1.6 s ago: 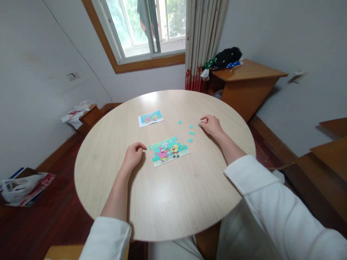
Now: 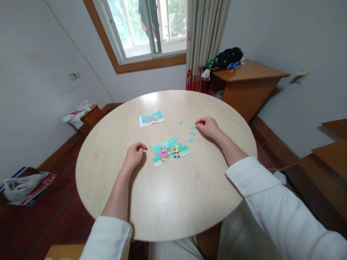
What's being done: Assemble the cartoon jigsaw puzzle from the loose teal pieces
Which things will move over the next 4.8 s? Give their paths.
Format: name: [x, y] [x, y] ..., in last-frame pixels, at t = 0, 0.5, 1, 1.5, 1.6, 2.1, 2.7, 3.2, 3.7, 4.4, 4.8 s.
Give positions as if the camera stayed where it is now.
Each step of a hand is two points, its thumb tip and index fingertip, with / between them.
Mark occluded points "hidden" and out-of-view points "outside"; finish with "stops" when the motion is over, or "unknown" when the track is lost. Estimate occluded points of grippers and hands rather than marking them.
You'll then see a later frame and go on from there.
teal puzzle piece: [196, 125] [196, 125] [197, 123] [175, 136] [172, 141] [172, 145] [179, 133] [182, 133] [180, 136] [179, 139] [178, 139]
right hand: [197, 125]/[195, 125] [198, 124]/[194, 124] [200, 122]/[195, 122] [176, 137]/[175, 137] [172, 144]/[172, 141] [171, 148]/[171, 145] [178, 133]/[179, 133] [181, 131]/[181, 131] [180, 135]/[179, 136] [179, 139]/[177, 141] [179, 139]/[177, 141]

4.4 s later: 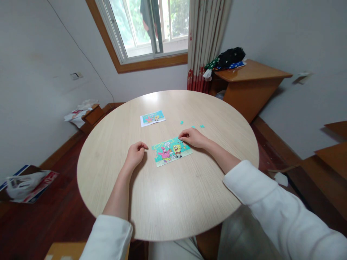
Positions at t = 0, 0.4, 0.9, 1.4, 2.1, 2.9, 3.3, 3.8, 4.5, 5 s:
left hand: [142, 149]/[147, 149] [143, 149]/[147, 149] [142, 149]/[147, 149] [142, 149]/[147, 149] [142, 150]/[147, 149] [142, 149]/[147, 150] [142, 149]/[147, 150] [142, 150]/[147, 149] [158, 155]/[155, 149] [152, 151]/[150, 145]
right hand: [180, 139]/[178, 141] [180, 139]/[178, 141] [181, 138]/[179, 139] [196, 125]/[194, 125] [184, 138]/[178, 142] [181, 137]/[176, 139] [166, 150]/[165, 136] [164, 149]/[164, 137] [196, 126]/[193, 125] [199, 124]/[191, 123]

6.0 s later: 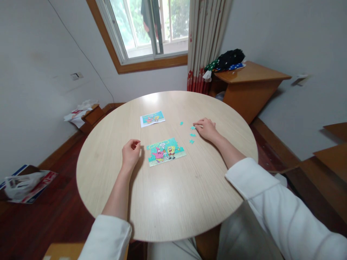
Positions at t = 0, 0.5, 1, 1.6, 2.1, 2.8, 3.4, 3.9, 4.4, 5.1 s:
teal puzzle piece: [193, 128] [194, 128] [193, 127] [194, 125] [194, 123] [194, 123] [182, 132] [177, 137] stops
left hand: [139, 144]/[141, 143] [140, 144]/[141, 144] [140, 144]/[141, 144] [140, 144]/[142, 144] [141, 145]/[141, 144] [142, 145]/[142, 145] [146, 148]/[144, 147] stops
right hand: [195, 125]/[193, 125] [193, 129]/[192, 128] [192, 129]/[193, 128] [191, 123]/[194, 123] [193, 122]/[194, 122] [194, 123]/[193, 122] [182, 131]/[181, 131] [177, 136]/[175, 136] stops

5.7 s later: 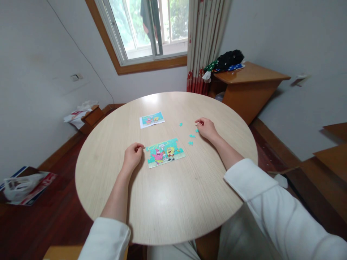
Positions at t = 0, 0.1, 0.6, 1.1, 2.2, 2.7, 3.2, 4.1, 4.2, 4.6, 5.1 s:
partly assembled cartoon jigsaw puzzle: [165, 153] [165, 153] [165, 153] [165, 153] [165, 153] [165, 153] [165, 152] [172, 174] [172, 175] [172, 177] [168, 179]
teal puzzle piece: [197, 131] [197, 131] [197, 131] [197, 131] [196, 129] [197, 129] [198, 129] [198, 129] [200, 131] [188, 151] [167, 178]
right hand: [199, 124]/[195, 123] [199, 125]/[194, 124] [199, 128]/[197, 129] [195, 133]/[197, 131] [196, 131]/[196, 129] [196, 131]/[196, 128] [196, 131]/[196, 127] [197, 131]/[197, 128] [197, 131]/[198, 130] [188, 149]/[187, 147] [169, 175]/[171, 171]

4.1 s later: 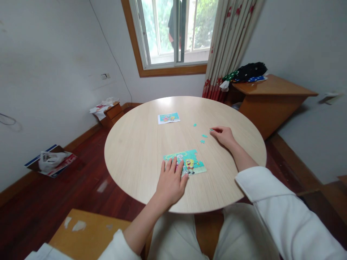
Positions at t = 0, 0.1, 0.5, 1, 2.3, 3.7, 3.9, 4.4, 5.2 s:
teal puzzle piece: [211, 130] [212, 132] [201, 144] [184, 160] [165, 165] stops
left hand: [187, 175]/[183, 162] [187, 179]/[184, 165] [185, 191]/[184, 174] [177, 174]/[180, 165] [167, 168]/[165, 164] [164, 166]/[163, 163] [165, 166]/[163, 164] [165, 166]/[165, 163] [166, 165]/[167, 162]
right hand: [209, 132]/[210, 130] [210, 132]/[211, 132] [200, 144]/[199, 143] [183, 160]/[184, 159] [175, 155]/[172, 151] [179, 155]/[174, 152] [176, 159]/[171, 159] [169, 163]/[167, 163] [169, 162]/[168, 163]

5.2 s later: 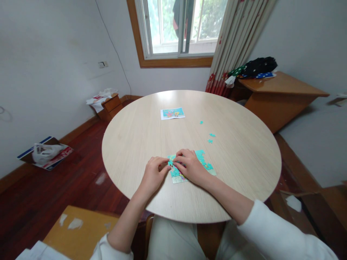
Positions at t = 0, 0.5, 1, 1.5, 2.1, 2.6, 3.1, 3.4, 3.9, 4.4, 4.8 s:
left hand: [170, 166]/[171, 162] [169, 166]/[170, 164] [167, 167]/[171, 166] [167, 166]/[171, 166] [167, 166]/[171, 166] [163, 168]/[171, 169] stops

